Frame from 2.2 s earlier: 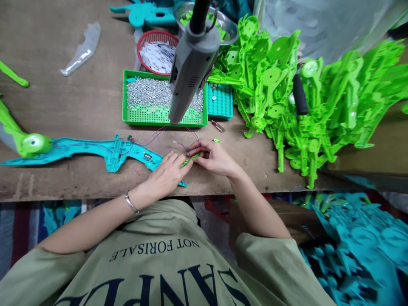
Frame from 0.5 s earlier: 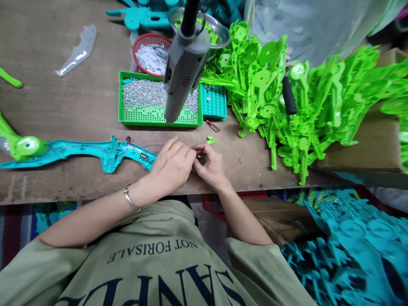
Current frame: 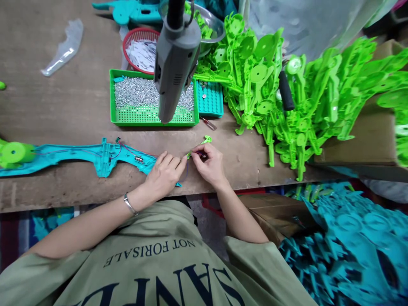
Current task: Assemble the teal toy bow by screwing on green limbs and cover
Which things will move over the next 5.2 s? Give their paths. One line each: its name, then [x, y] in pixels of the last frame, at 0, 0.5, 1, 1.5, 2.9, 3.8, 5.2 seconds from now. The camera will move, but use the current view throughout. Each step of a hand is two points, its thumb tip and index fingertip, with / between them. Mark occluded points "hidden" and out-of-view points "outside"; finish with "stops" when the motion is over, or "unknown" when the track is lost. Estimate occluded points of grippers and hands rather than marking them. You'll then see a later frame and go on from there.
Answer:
green bow limb base half: [189, 155] [191, 153] [192, 153] [192, 152] [192, 152] [190, 155] [178, 160]
thin red and blue wires: [145, 155] [145, 155] [146, 154] [146, 154] [145, 154] [140, 152] [158, 160]
left hand: [177, 167]/[186, 158] [178, 168]/[186, 161] [182, 169]/[187, 168] [182, 168]/[189, 167] [182, 168]/[188, 166] [183, 176]/[182, 166] [155, 162]/[156, 162]
right hand: [193, 152]/[192, 154] [196, 154]/[193, 156] [202, 153]/[197, 153] [203, 149]/[198, 150] [201, 147]/[200, 144] [202, 152]/[195, 149] [180, 159]/[177, 159]

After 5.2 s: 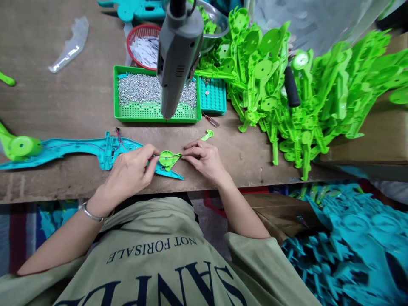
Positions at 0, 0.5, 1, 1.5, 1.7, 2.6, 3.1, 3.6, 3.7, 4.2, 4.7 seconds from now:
green bow limb base half: [180, 156] [180, 156] [179, 155] [174, 155] [174, 155] [174, 156] [173, 155] [193, 143] stops
thin red and blue wires: [161, 156] [163, 156] [162, 152] [159, 152] [159, 153] [160, 153] [158, 152] [153, 151] [148, 151] [153, 149] hidden
left hand: [158, 157]/[158, 158] [163, 156]/[159, 155] [158, 152]/[154, 156] [153, 153]/[149, 159] [155, 156]/[152, 158] [153, 153]/[153, 156] [150, 152]/[151, 158] [147, 153]/[148, 156] [142, 150]/[142, 155] [142, 148]/[146, 152] [149, 142]/[154, 141]
right hand: [182, 155]/[179, 156] [180, 156]/[181, 158] [179, 154]/[182, 154] [182, 154]/[167, 154] [180, 155]/[165, 154] [181, 154]/[167, 155] [180, 155]/[166, 155] [163, 160]/[154, 154] [162, 160]/[150, 154] [161, 161]/[150, 155] [158, 160]/[153, 158]

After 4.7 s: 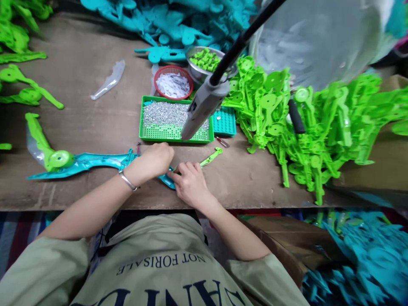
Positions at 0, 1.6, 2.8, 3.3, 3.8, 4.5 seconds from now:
green bow limb base half: [205, 162] [197, 167] stops
translucent plastic blade insert: hidden hidden hidden hidden [319, 89] [241, 160]
translucent plastic blade insert: hidden hidden [117, 101] [108, 110] stops
left hand: [166, 159]/[169, 158] [130, 140]/[134, 139] [109, 87]/[114, 85] [91, 103]/[87, 104] [99, 149]/[96, 141] [176, 189]/[185, 182]

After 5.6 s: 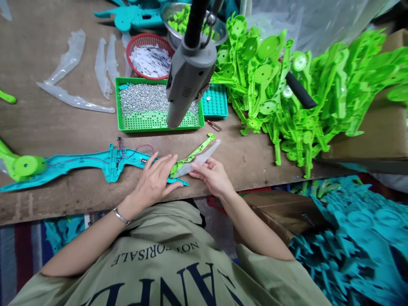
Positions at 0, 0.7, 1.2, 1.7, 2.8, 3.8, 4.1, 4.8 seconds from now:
green bow limb base half: [190, 157] [189, 157] [190, 159] [192, 160] [199, 153] hidden hidden hidden
green bow limb cover half: hidden hidden hidden outside [203, 158] [198, 155] [198, 155] [197, 159]
translucent plastic blade insert: [199, 161] [198, 162] [203, 164] [205, 165] hidden [200, 165] [199, 165] [196, 172]
left hand: [183, 182]/[181, 155] [178, 173]/[187, 167] [176, 174]/[187, 168] [174, 178]/[188, 169] [187, 174]/[192, 163] [188, 175]/[189, 155] [184, 174]/[190, 155] [181, 172]/[181, 153]
right hand: [191, 165]/[194, 160] [205, 135]/[212, 146] [378, 94]/[401, 83] outside [225, 143]/[221, 137] [209, 140]/[212, 139] [206, 140]/[213, 141] [197, 156]/[199, 151]

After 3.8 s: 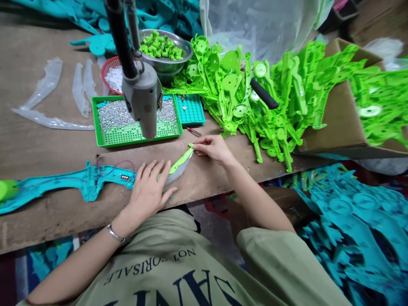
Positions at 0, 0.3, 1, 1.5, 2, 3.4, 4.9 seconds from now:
green bow limb cover half: [180, 162] [180, 162] [177, 165] [177, 168] [174, 165] [165, 164] [156, 174]
translucent plastic blade insert: [179, 171] [179, 170] [175, 176] [182, 171] [171, 168] stops
gray hanging electric screwdriver: [143, 98] [143, 98] [143, 98] [143, 98] [143, 98] [157, 97] [172, 168]
left hand: [172, 182]/[171, 163] [168, 182]/[172, 162] [164, 180]/[163, 161] [157, 188]/[156, 181] [157, 184]/[159, 171] [155, 184]/[153, 168] [150, 183]/[153, 168]
right hand: [188, 146]/[192, 145] [186, 147]/[193, 146] [174, 163]/[179, 158] [166, 173]/[174, 165] [149, 189]/[156, 180] [138, 104]/[144, 100] [143, 180]/[148, 172]

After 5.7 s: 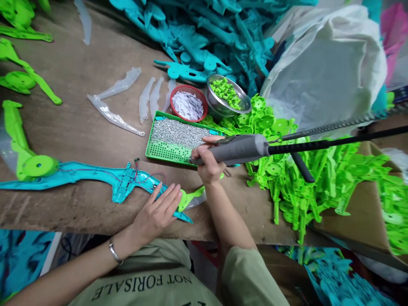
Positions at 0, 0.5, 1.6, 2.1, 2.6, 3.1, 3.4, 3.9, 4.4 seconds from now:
gray hanging electric screwdriver: [235, 150] [227, 145] [253, 186] [261, 158] [262, 156] [288, 183] [283, 181] [269, 171] [250, 152]
left hand: [175, 208]/[183, 194] [174, 208]/[187, 198] [177, 210]/[186, 199] [176, 210]/[186, 200] [175, 209]/[186, 200] [176, 210]/[187, 200] [176, 210]/[186, 200] [174, 209]/[185, 199] [163, 222]/[173, 216]
right hand: [198, 146]/[200, 142] [196, 143]/[200, 138] [215, 189]/[215, 179] [230, 149]/[232, 144] [231, 148]/[234, 145] [254, 168]/[258, 167] [250, 167]/[252, 166] [239, 170]/[240, 165] [215, 160]/[231, 146]

